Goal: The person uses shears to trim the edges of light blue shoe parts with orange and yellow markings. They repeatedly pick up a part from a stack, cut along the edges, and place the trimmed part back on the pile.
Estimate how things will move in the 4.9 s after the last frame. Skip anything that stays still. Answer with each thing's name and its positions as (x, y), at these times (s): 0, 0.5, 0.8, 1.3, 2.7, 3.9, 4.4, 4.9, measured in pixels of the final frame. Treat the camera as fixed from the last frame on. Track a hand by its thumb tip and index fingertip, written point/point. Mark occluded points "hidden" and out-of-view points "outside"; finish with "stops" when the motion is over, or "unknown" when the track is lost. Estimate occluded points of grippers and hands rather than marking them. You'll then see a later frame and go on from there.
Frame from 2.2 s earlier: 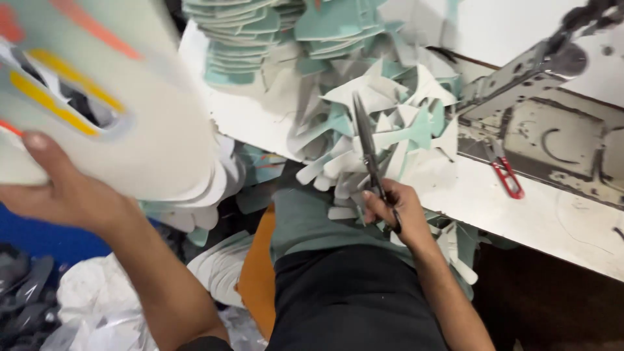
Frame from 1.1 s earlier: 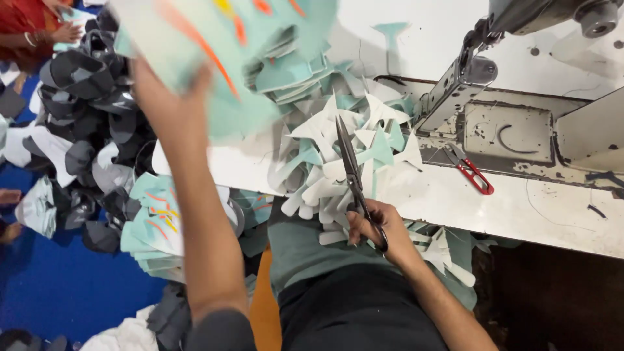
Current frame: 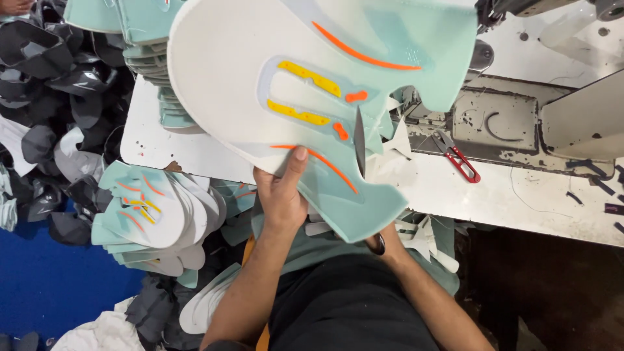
black metal shears: (362, 164) (377, 169) (374, 175) (371, 179) (359, 182) (354, 147) (345, 152) (341, 151)
mint and white shoe upper: (307, 98) (339, 115) (341, 109) (352, 122) (351, 144) (370, 161) (361, 163) (359, 145)
left hand: (307, 154)/(299, 133) (323, 161)/(318, 139) (312, 151)/(307, 131) (310, 148)/(296, 117) (312, 153)/(303, 132) (310, 165)/(300, 135) (297, 172)/(286, 142) (294, 174)/(284, 144)
right hand: (349, 223)/(347, 208) (358, 206)/(353, 196) (376, 218)/(372, 214) (373, 222)/(367, 220) (354, 218)/(354, 224) (347, 215)/(340, 213) (334, 221)/(334, 229) (335, 217)/(331, 221)

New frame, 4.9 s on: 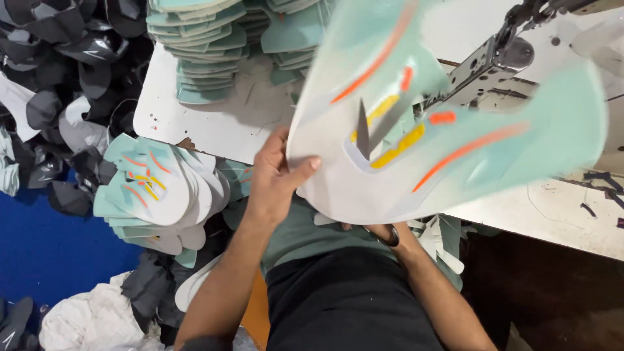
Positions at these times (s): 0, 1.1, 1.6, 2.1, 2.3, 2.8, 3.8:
black metal shears: (364, 141) (364, 135) (372, 141) (378, 155) (379, 162) (376, 162) (371, 156)
mint and white shoe upper: (390, 137) (367, 125) (374, 134) (383, 154) (383, 170) (367, 185) (351, 192)
left hand: (319, 160)/(311, 128) (333, 151)/(330, 127) (325, 145)/(326, 128) (336, 151)/(337, 136) (339, 160)/(340, 150) (331, 161)/(334, 149) (323, 159)/(327, 139)
right hand: (350, 208)/(346, 211) (367, 215)/(372, 190) (372, 208)/(379, 182) (386, 210)/(390, 190) (385, 205)/(388, 184) (395, 201)/(395, 182) (381, 198)/(383, 177)

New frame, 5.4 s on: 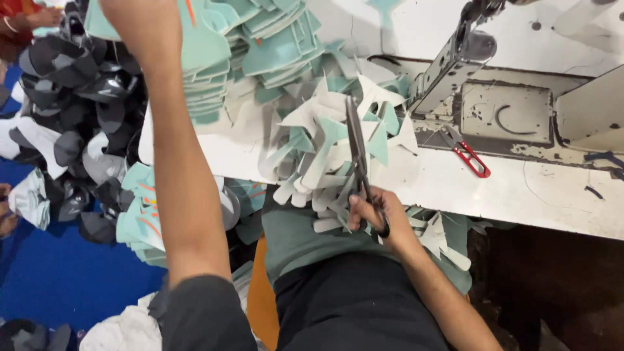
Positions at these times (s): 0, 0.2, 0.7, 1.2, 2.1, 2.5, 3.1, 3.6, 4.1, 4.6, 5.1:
black metal shears: (361, 168) (349, 175) (351, 165) (362, 170) (359, 177) (356, 179) (347, 174) (348, 183) (343, 183) (340, 184) (345, 182)
mint and white shoe upper: hidden (224, 37) (291, 96) (312, 114) (322, 120) (326, 118) (327, 124) (339, 143) (330, 138) (326, 137) (333, 143)
right hand: (351, 198)/(352, 210) (342, 203)/(345, 212) (344, 227)/(340, 199) (359, 212)/(351, 198) (364, 222)/(360, 217) (359, 224)/(362, 227) (348, 215)/(352, 221) (342, 221)/(337, 217) (342, 223)/(338, 227) (340, 225)/(334, 224) (345, 220)/(342, 227)

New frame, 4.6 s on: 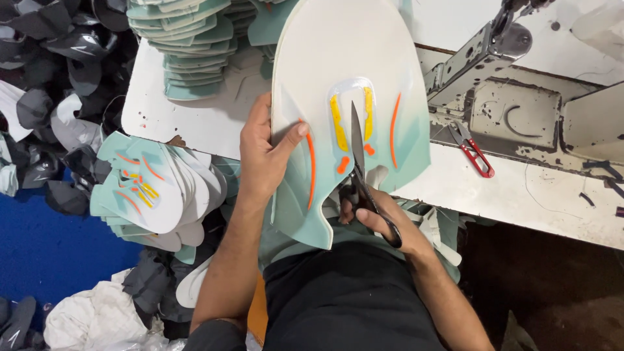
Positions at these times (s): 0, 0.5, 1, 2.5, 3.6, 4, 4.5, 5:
black metal shears: (359, 171) (363, 169) (358, 168) (340, 122) (347, 133) (343, 133) (351, 122) (348, 119)
mint and white shoe upper: (352, 119) (359, 127) (351, 129) (357, 139) (365, 139) (365, 139) (366, 112) (348, 106)
left hand: (307, 123)/(293, 96) (312, 131)/(302, 106) (303, 118)/(294, 89) (290, 147)/(283, 118) (301, 160)/(291, 130) (300, 163)/(290, 131) (311, 156)/(306, 125) (310, 143)/(306, 122)
right hand: (359, 214)/(347, 212) (361, 208)/(355, 216) (352, 203)/(356, 215) (361, 212)/(354, 201) (354, 211)/(350, 203) (343, 206)/(343, 213) (346, 201)/(345, 199) (349, 205)/(346, 203)

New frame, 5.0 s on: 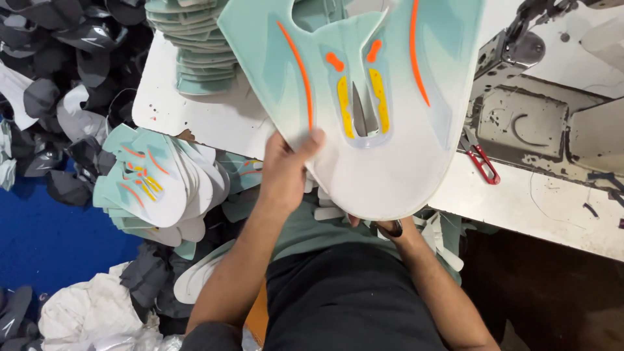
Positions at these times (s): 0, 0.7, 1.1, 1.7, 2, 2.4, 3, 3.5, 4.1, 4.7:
black metal shears: (360, 119) (370, 145) (369, 148) (379, 153) (375, 150) (370, 148) (374, 181) (366, 157) (380, 165) (379, 153)
mint and white shoe upper: (363, 105) (374, 136) (371, 134) (378, 173) (361, 175) (348, 183) (267, 125) (153, 181) stops
mint and white shoe upper: hidden hidden hidden hidden hidden hidden hidden hidden outside (291, 47)
left hand: (324, 141)/(320, 119) (334, 151)/(333, 131) (325, 135)/(325, 130) (338, 155)/(337, 143) (325, 150)/(323, 150) (320, 153)/(324, 142) (202, 130)/(180, 105) (130, 157)/(82, 174) outside (283, 121)/(265, 83)
right hand: (357, 205)/(353, 203) (371, 204)/(376, 183) (381, 200)/(382, 184) (399, 196)/(390, 184) (401, 192)/(395, 180) (399, 195)/(397, 176) (362, 191)/(370, 188) (360, 190)/(361, 200) (370, 195)/(370, 205) (371, 206)/(365, 194)

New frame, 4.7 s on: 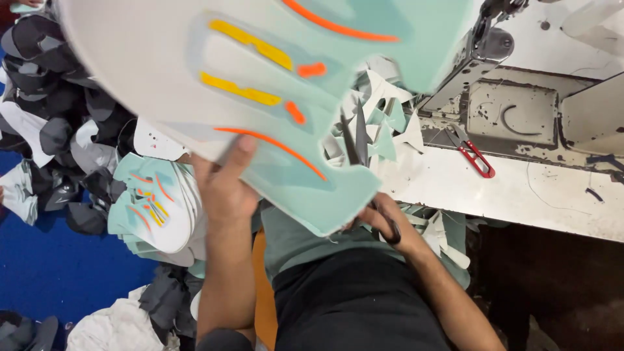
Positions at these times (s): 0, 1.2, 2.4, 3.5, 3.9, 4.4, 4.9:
black metal shears: (360, 156) (358, 171) (356, 178) (355, 167) (355, 167) (349, 153) (347, 125)
mint and white shoe upper: (249, 68) (310, 101) (332, 131) (342, 135) (346, 158) (351, 153) (355, 153)
left hand: (251, 140)/(230, 106) (274, 144)/(269, 124) (292, 152)/(286, 133) (290, 134)/(284, 112) (294, 131)/(288, 104) (291, 150)/(284, 128) (292, 158)/(284, 132)
right hand: (357, 210)/(351, 198) (355, 207)/(359, 213) (356, 218)/(357, 219) (349, 207)/(351, 214) (353, 213)/(348, 206) (343, 204)/(335, 191) (350, 200)/(349, 193)

